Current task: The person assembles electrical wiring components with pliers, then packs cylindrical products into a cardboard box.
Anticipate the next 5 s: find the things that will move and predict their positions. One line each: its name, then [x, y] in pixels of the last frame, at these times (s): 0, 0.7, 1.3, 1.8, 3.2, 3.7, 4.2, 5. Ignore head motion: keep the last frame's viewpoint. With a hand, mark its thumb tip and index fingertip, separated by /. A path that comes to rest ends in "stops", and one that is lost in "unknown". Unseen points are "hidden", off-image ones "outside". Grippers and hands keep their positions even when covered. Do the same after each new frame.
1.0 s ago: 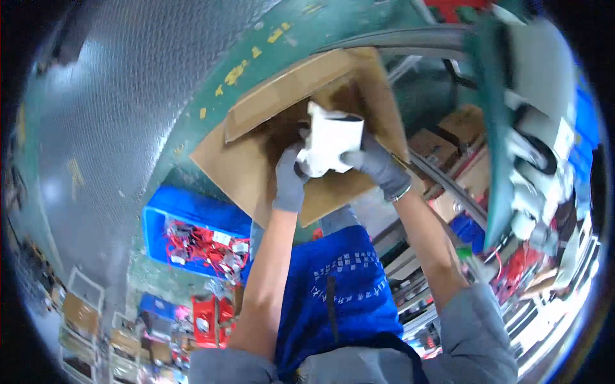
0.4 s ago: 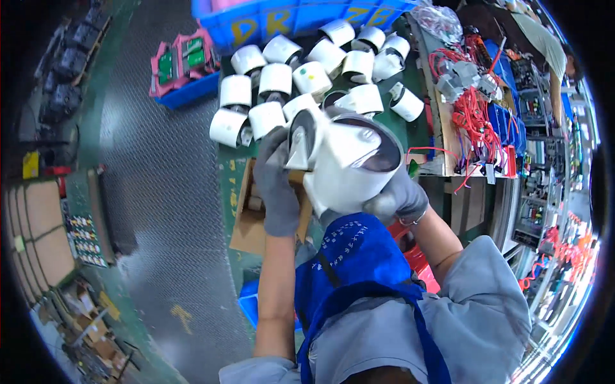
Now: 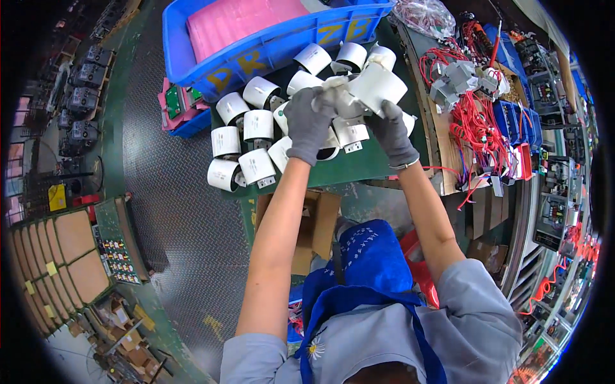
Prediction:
white cylindrical capacitor: [376, 89] [406, 122] [380, 154] [385, 148] stops
white cylindrical capacitor: [334, 99] [324, 108] stops
bunch of white cylindrical capacitors: hidden hidden hidden hidden hidden hidden [281, 239] [356, 73]
left hand: [333, 96]/[320, 93] [344, 117]/[318, 90] [310, 234]/[295, 221] [275, 255]/[257, 255] [305, 214]/[299, 212] [301, 214]/[293, 210] [289, 260]/[268, 241] [347, 99]/[341, 44]
right hand: [387, 102]/[370, 90] [403, 132]/[399, 121] [377, 166]/[396, 147] [311, 226]/[312, 203] [306, 214]/[301, 200] [301, 208]/[296, 196] [303, 252]/[289, 227] [376, 109]/[369, 60]

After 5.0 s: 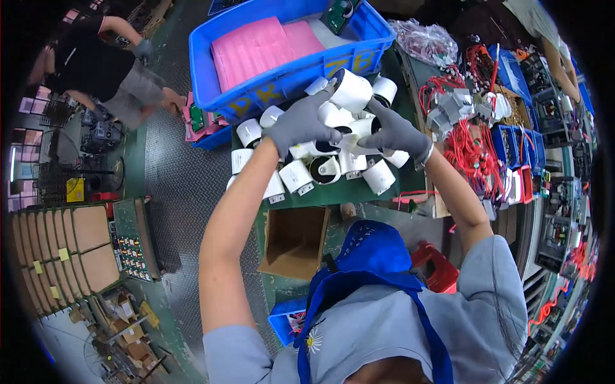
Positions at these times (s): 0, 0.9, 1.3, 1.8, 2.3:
bunch of white cylindrical capacitors: [346, 113] [332, 108] [326, 108] [326, 108] hidden
open cardboard box: [294, 240] [294, 240] [294, 240] [294, 240] [304, 230]
left hand: [336, 137]/[333, 87] [297, 111]/[286, 91] [294, 123]/[279, 103] [263, 253]/[247, 266] [298, 273]/[299, 274]
right hand: [361, 145]/[359, 100] [365, 110]/[366, 91] [362, 114]/[367, 93] [371, 116]/[379, 94] [284, 281]/[280, 268]

